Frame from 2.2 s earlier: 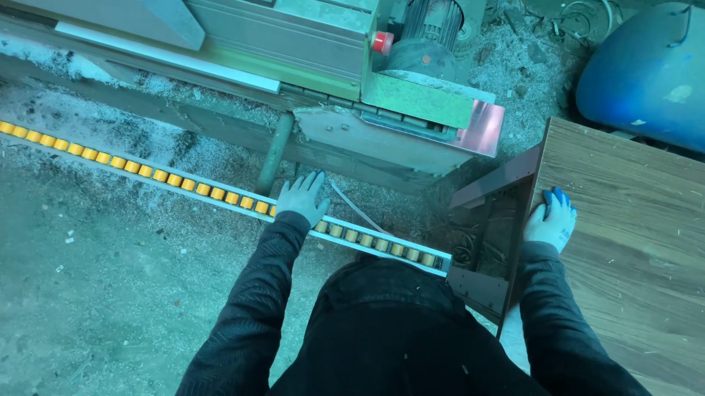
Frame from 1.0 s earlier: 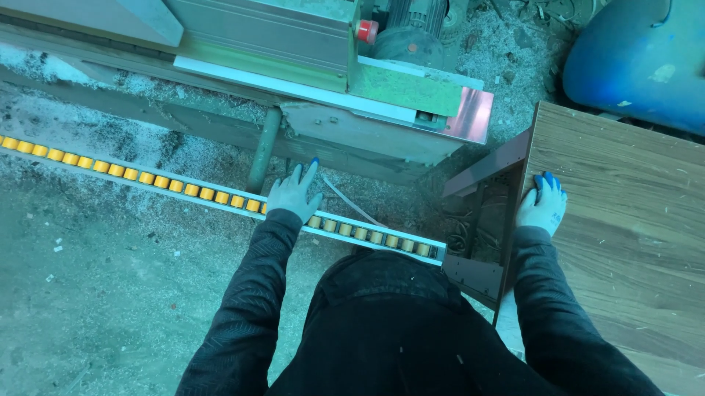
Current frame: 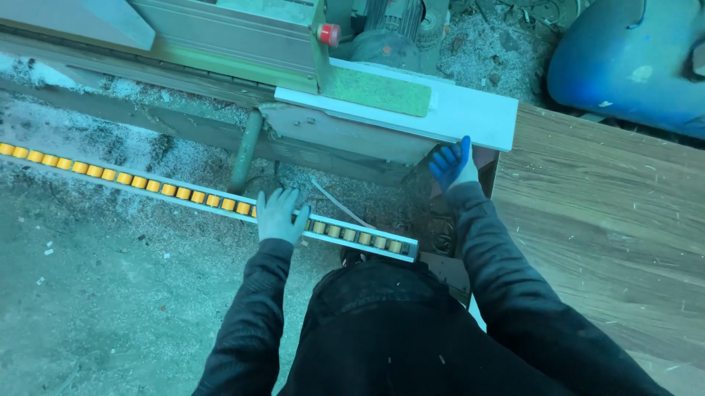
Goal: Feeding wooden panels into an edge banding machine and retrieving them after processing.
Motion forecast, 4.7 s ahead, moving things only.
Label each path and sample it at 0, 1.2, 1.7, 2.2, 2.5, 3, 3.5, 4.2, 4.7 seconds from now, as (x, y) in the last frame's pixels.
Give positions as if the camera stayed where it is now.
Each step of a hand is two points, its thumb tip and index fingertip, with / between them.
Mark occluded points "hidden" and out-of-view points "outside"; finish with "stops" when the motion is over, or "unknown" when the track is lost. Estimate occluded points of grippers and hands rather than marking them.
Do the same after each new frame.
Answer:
long white wooden panel: (399, 114) (450, 189) (314, 267) (91, 356) outside outside outside outside outside
left hand: (309, 206)/(299, 187) (287, 308)/(274, 295) (177, 378)/(145, 369) outside outside outside outside outside outside
right hand: (465, 135)/(451, 143) (469, 205)/(458, 202) (338, 291)/(333, 273) (66, 351)/(82, 346) outside outside outside outside outside

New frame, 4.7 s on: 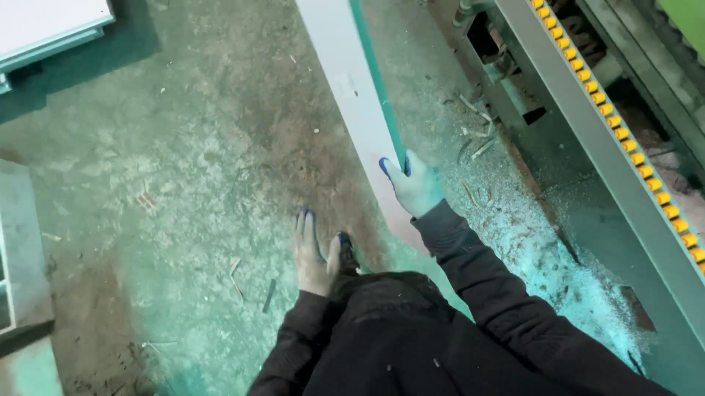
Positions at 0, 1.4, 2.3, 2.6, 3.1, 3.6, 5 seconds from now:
long white wooden panel: (355, 99) outside outside outside outside outside (589, 119)
left hand: (344, 240)/(317, 217) outside outside outside outside outside outside
right hand: (383, 162)/(397, 170) outside outside outside outside outside outside

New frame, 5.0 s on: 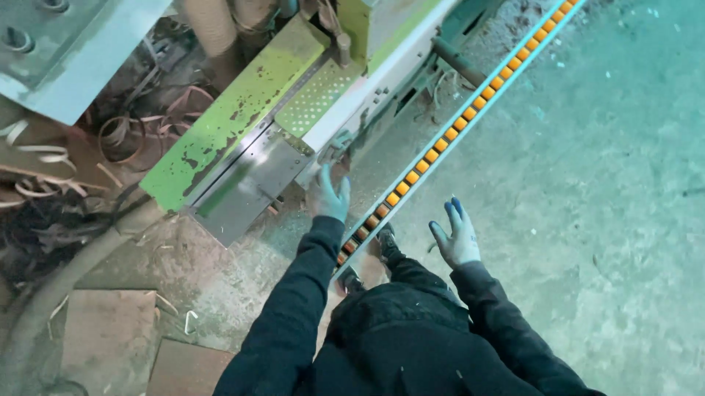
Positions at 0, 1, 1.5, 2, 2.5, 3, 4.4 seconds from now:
left hand: (344, 182)/(326, 163) (420, 170)/(427, 142) (470, 108)/(484, 85) (556, 20)/(570, 2) outside outside outside
right hand: (427, 225)/(445, 202) (539, 154)/(543, 143) (590, 137)/(589, 134) (658, 59)/(657, 60) (699, 38)/(695, 42) outside outside

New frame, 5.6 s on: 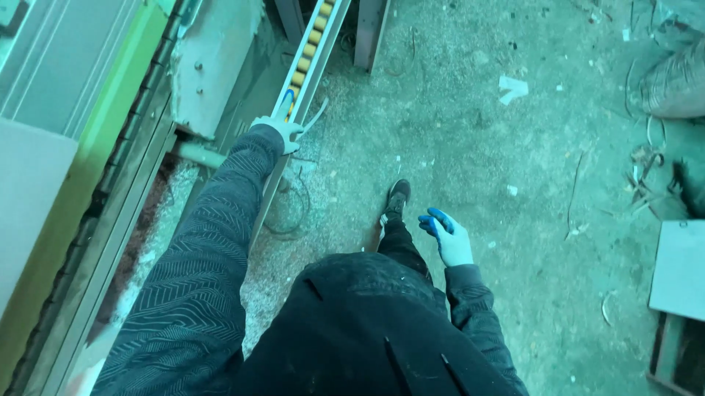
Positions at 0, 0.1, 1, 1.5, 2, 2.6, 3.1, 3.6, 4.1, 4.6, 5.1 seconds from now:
left hand: (301, 144)/(303, 133) (308, 127)/(309, 117) (359, 22)/outside (300, 119)/(277, 114) (274, 120)/(279, 140) (264, 110)/(277, 122) stops
right hand: (430, 218)/(428, 209) (441, 196)/(438, 187) outside outside outside outside outside outside stops

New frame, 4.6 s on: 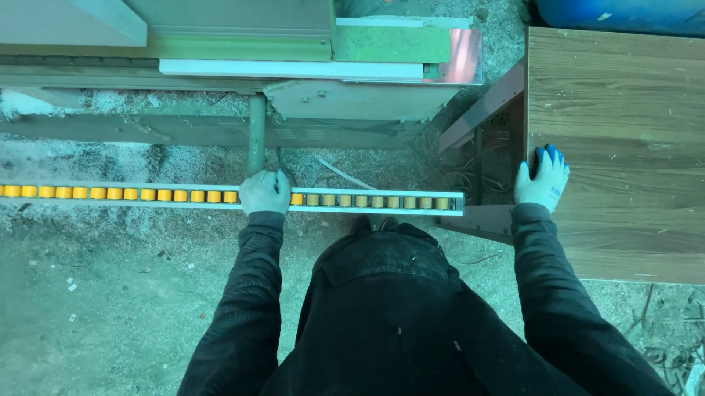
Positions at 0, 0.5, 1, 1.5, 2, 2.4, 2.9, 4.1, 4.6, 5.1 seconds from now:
long white wooden panel: (292, 69) (292, 69) (292, 69) (463, 55) (494, 130) (428, 200) (212, 259) outside outside outside
left hand: (281, 171)/(275, 186) (281, 170)/(276, 186) (286, 171)/(279, 187) (367, 216)/(355, 198) (305, 294)/(285, 290) (265, 328)/(248, 320) outside outside outside outside
right hand: (522, 162)/(540, 147) (523, 161)/(542, 147) (510, 152)/(514, 144) (508, 59)/(491, 71) (520, 138)/(504, 142) (482, 207)/(465, 199) (213, 285)/(211, 278) outside outside outside

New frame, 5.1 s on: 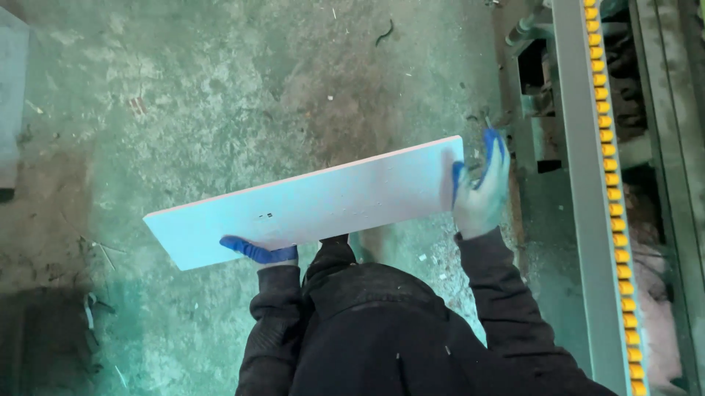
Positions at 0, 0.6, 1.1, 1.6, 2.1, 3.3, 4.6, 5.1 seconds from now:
long white wooden panel: (314, 206) outside outside outside outside outside outside outside
left hand: (232, 250)/(234, 212) outside outside outside outside outside outside outside
right hand: (462, 164)/(482, 133) outside outside outside outside outside outside outside

